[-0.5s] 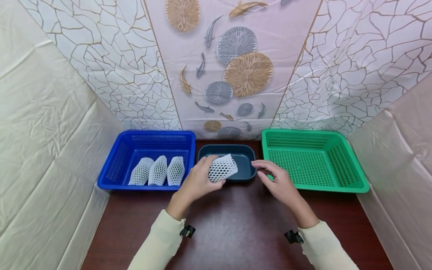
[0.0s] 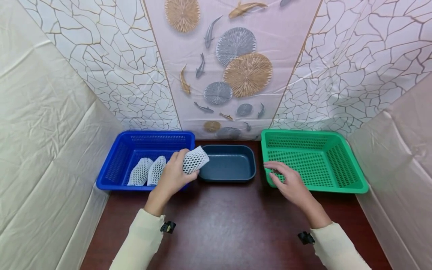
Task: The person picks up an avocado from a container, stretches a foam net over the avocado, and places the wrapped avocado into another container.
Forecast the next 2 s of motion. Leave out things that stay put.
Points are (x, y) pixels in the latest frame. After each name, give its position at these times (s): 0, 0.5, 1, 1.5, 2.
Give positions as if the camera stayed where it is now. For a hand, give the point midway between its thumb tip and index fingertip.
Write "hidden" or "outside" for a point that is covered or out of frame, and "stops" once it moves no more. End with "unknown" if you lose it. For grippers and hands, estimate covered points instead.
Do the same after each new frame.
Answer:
avocado wrapped in white foam net: (194, 161) (165, 155) (139, 156) (129, 159) (124, 162)
left hand: (198, 160) (168, 155) (143, 155) (132, 160) (128, 163)
right hand: (270, 169) (277, 169) (283, 171) (288, 172) (290, 173)

